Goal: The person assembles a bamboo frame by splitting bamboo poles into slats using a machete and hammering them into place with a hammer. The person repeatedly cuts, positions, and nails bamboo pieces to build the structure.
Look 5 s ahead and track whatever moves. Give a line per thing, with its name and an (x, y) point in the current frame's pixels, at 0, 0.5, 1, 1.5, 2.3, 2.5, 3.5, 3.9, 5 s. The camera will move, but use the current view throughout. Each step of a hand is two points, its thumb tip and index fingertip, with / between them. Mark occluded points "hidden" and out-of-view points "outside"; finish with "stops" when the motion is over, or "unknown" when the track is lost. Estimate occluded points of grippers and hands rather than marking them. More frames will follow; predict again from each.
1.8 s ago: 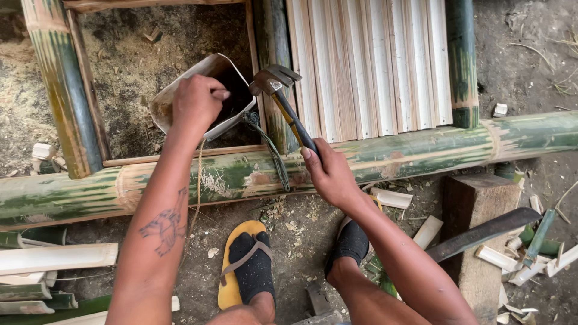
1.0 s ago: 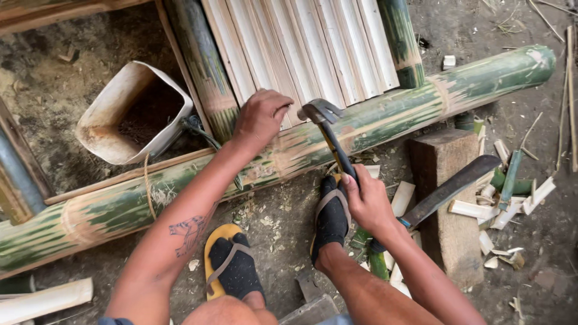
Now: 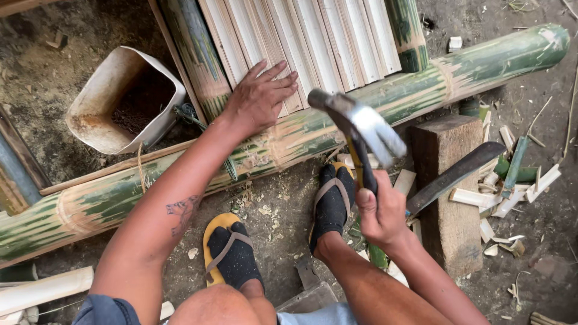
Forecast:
claw hammer with yellow and black handle: (358, 149) (321, 137) (330, 138) (294, 156) (150, 281) (150, 287) (145, 279) stops
green split bamboo slat: hidden hidden hidden hidden outside outside (155, 278) (348, 111) (341, 94)
left hand: (284, 101)/(296, 92) (279, 104)/(296, 93) (260, 94)/(285, 67) (149, 163)/(153, 142) (132, 300)/(131, 297) (104, 274)/(112, 278) (144, 257)/(129, 221) (292, 127)/(286, 101) (256, 114)/(252, 104)
right hand: (361, 189)/(358, 178) (333, 169)/(341, 168) (337, 166)/(340, 166) (307, 184)/(316, 179) (176, 292)/(170, 276) (180, 297)/(164, 288) (329, 122)/(328, 111) (401, 63)/(432, 44) (386, 73)/(420, 52)

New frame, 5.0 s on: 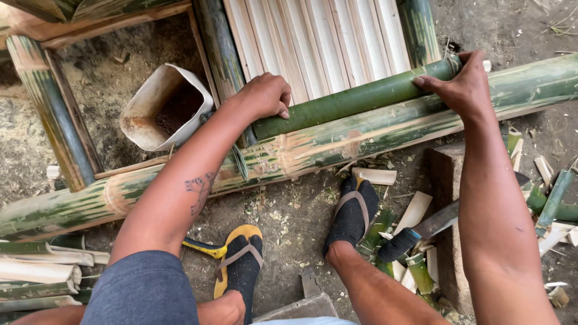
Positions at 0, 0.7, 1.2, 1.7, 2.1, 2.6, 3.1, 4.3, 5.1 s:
machete with dark wrapped handle: (444, 218) (444, 218) (444, 218) (444, 218) (444, 218) (470, 209) (521, 216) (513, 205) (519, 224)
green split bamboo slat: (357, 100) (400, 89) (421, 77) (417, 85) (475, 102) (457, 211) (482, 222) (464, 219) (478, 235)
left hand: (286, 117)/(283, 109) (425, 81)/(427, 68) (425, 97)/(424, 67) (426, 95)/(427, 66) (466, 108)/(446, 89) (463, 186)/(432, 191) (468, 214)/(438, 213) (420, 212)/(421, 204) (431, 219)/(437, 213)
right hand: (420, 81)/(462, 59) (450, 72)/(469, 59) (458, 69)/(472, 55) (457, 68)/(473, 55) (493, 145)/(510, 144) (418, 236)/(419, 232) (469, 240)/(479, 238) (467, 236)/(475, 237) (477, 255)/(488, 257)

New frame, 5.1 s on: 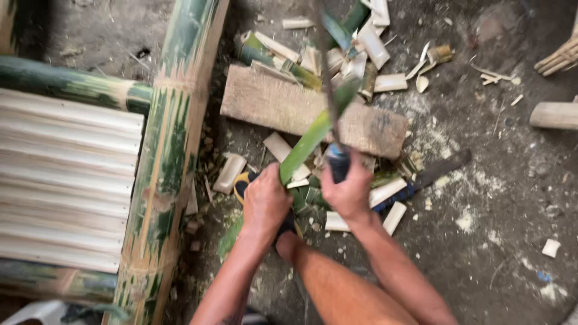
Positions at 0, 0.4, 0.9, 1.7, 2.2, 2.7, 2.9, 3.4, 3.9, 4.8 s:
machete with dark wrapped handle: (327, 86) (307, 75) (308, 81) (295, 88) (313, 109) (321, 115) stops
green split bamboo slat: (287, 170) (281, 154) (279, 164) (276, 172) (238, 186) (139, 213) (145, 212) (132, 236) (150, 240) (150, 240)
left hand: (280, 180)/(276, 172) (279, 176)/(275, 170) (275, 176)/(274, 166) (280, 174)/(281, 188) (248, 183)/(221, 169) (142, 214)/(123, 209) (148, 214)/(128, 209) (121, 264)/(108, 257) outside outside
right hand: (327, 163)/(336, 151) (314, 150)/(322, 141) (314, 155)/(320, 145) (302, 159)/(308, 152) (312, 177)/(333, 163) (162, 184)/(147, 176) (139, 190)/(122, 178) (131, 262)/(109, 259) outside outside

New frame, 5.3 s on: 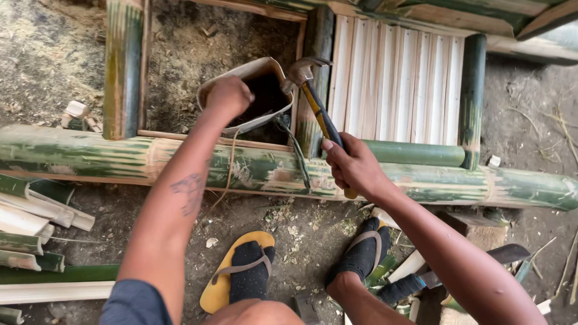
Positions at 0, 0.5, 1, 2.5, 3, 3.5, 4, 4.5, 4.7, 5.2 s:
claw hammer with yellow and black handle: (320, 113) (383, 138) (528, 189) (497, 182) (504, 175) (491, 172) (494, 175) (339, 118) (323, 124) (356, 156)
green split bamboo slat: (396, 152) (396, 152) (396, 152) (394, 133) (391, 129) (391, 131) (392, 136) (411, 140) stops
left hand: (247, 98)/(245, 100) (318, 90)/(315, 86) (502, 140)/(504, 135) (474, 132)/(491, 130) (471, 124)/(490, 121) (478, 129)/(489, 126) (476, 120)/(490, 118) (264, 86)/(259, 80) (266, 89)/(264, 81) (261, 71)/(256, 71)
right hand: (327, 143)/(333, 155) (394, 168)/(388, 176) (517, 218)/(505, 213) (495, 199)/(486, 206) (497, 195)/(495, 202) (487, 195)/(486, 203) (493, 196)/(486, 201) (353, 144)/(355, 157) (334, 139)/(339, 154) (366, 182)/(371, 189)

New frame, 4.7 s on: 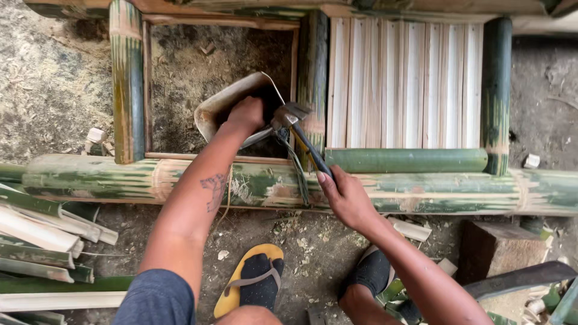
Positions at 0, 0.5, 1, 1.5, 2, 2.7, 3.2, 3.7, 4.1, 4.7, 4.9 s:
claw hammer with yellow and black handle: (309, 148) (347, 178) (369, 186) (371, 185) (384, 189) (399, 189) (365, 197) (385, 205) (398, 201) (397, 198) (361, 184)
left hand: (257, 110)/(255, 102) (243, 101)/(238, 100) (332, 154)/(331, 152) (324, 152)/(333, 154) (329, 151)/(332, 156) (372, 133)/(363, 123) (359, 156)/(366, 141) (364, 150)/(360, 141) (362, 156)/(362, 140) (365, 158)/(359, 142) (369, 156)/(363, 142)
right hand: (319, 167)/(327, 179) (356, 207)/(364, 213) (374, 213)/(380, 218) (378, 214)/(380, 223) (382, 216)/(382, 217) (400, 224)/(400, 236) (364, 228)/(364, 233) (375, 232)/(371, 238) (378, 223)/(368, 226) (373, 221)/(363, 223) (360, 218)/(358, 220)

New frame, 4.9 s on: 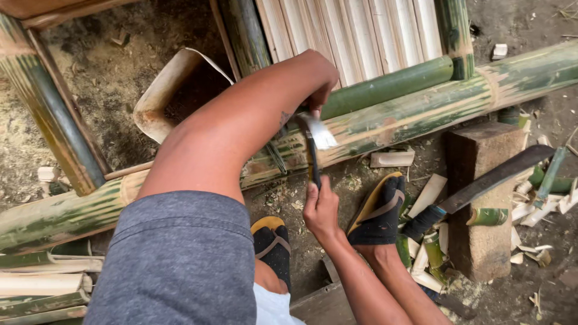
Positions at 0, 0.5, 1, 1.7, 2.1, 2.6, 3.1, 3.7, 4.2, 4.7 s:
claw hammer with yellow and black handle: (312, 155) (330, 171) (307, 159) (313, 173) (304, 156) (304, 165) (301, 162) (319, 157) (326, 157) (325, 161)
left hand: (315, 121)/(306, 108) (310, 118)/(303, 107) (309, 115)/(308, 114) (311, 120)/(307, 110) (313, 118)/(305, 106) (194, 89)/(193, 90) (194, 99)/(188, 96) (279, 105)/(285, 103) (289, 117)/(291, 122) (290, 120)/(291, 126)
right hand: (319, 191)/(319, 192) (312, 196)/(311, 194) (310, 189)/(311, 186) (311, 187)/(313, 184) (307, 186)/(315, 188) (298, 195)/(301, 196) (300, 189)/(307, 194) (320, 188)/(325, 196) (326, 190)/(324, 200) (325, 189)/(325, 197)

